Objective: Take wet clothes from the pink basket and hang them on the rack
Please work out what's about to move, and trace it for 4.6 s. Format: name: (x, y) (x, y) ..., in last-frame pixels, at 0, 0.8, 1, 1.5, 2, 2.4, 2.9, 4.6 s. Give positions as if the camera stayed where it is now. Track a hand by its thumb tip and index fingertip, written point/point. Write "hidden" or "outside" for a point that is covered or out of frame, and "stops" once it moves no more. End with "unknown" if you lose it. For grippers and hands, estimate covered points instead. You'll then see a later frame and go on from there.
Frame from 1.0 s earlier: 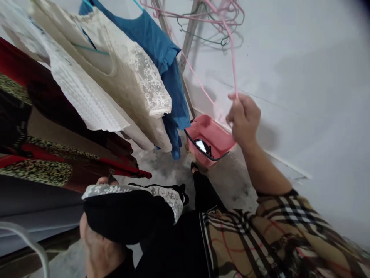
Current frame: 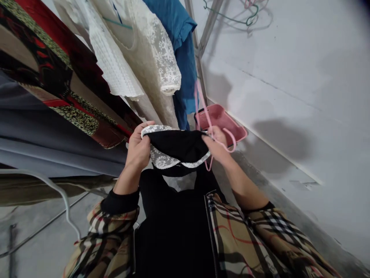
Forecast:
black top with white lace collar: (175, 148) (179, 145) (178, 148) (182, 160) (161, 158) (164, 154) (172, 162) (172, 162)
pink wire hanger: (208, 127) (217, 110) (216, 117) (222, 133) (218, 160) (206, 168) (200, 170) (164, 143)
left hand: (154, 132)/(154, 124) (152, 137)/(151, 135) (154, 140)/(154, 138) (165, 157)/(163, 157) (155, 141)/(155, 143) (158, 141)/(156, 140) (174, 165)/(174, 156) (133, 158)/(133, 155)
right hand: (203, 136)/(208, 137) (206, 125)/(211, 125) (209, 133)/(212, 131) (215, 143)/(219, 143) (224, 161)/(220, 171) (207, 167)/(206, 176) (188, 165)/(185, 173) (208, 148)/(205, 146)

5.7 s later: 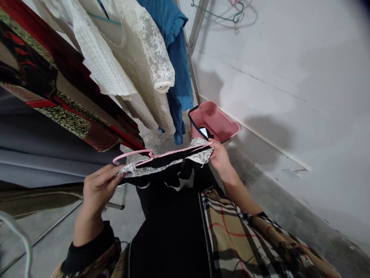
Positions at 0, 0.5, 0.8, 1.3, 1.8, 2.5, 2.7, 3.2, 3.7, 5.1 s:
black top with white lace collar: (171, 164) (166, 164) (165, 163) (173, 164) (167, 156) (166, 157) (166, 158) (168, 168) (171, 188) (199, 161)
pink wire hanger: (154, 157) (145, 154) (144, 152) (168, 157) (147, 140) (145, 143) (145, 143) (157, 156) (172, 181) (193, 122)
left hand: (125, 171)/(129, 171) (119, 170)/(120, 169) (119, 168)/(119, 167) (135, 174)/(140, 167) (124, 160)/(124, 155) (121, 159)/(122, 156) (122, 160)/(122, 156) (128, 166)/(130, 163) (137, 181)/(142, 176) (130, 148)/(130, 140)
right hand: (209, 145)/(209, 140) (208, 146)/(207, 142) (209, 144)/(204, 144) (207, 143)/(206, 140) (206, 149)/(203, 145) (197, 139)/(192, 140) (198, 140)/(192, 140) (195, 153)/(201, 159) (202, 191)/(207, 192) (252, 136)/(243, 129)

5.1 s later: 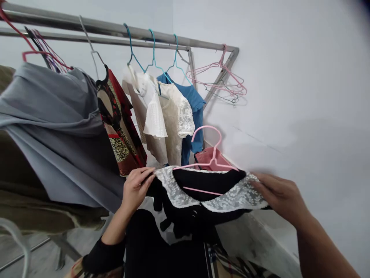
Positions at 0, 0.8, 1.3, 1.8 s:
black top with white lace collar: (205, 202) (214, 117) (204, 103) (208, 102)
pink wire hanger: (213, 164) (202, 46) (191, 66) (193, 69)
left hand: (152, 176)/(154, 169) (155, 200)/(157, 192) (155, 205)/(159, 198) (161, 223)/(164, 217)
right hand: (254, 182)/(246, 175) (223, 59)/(226, 64) (202, 88)/(204, 86) (207, 183)/(210, 175)

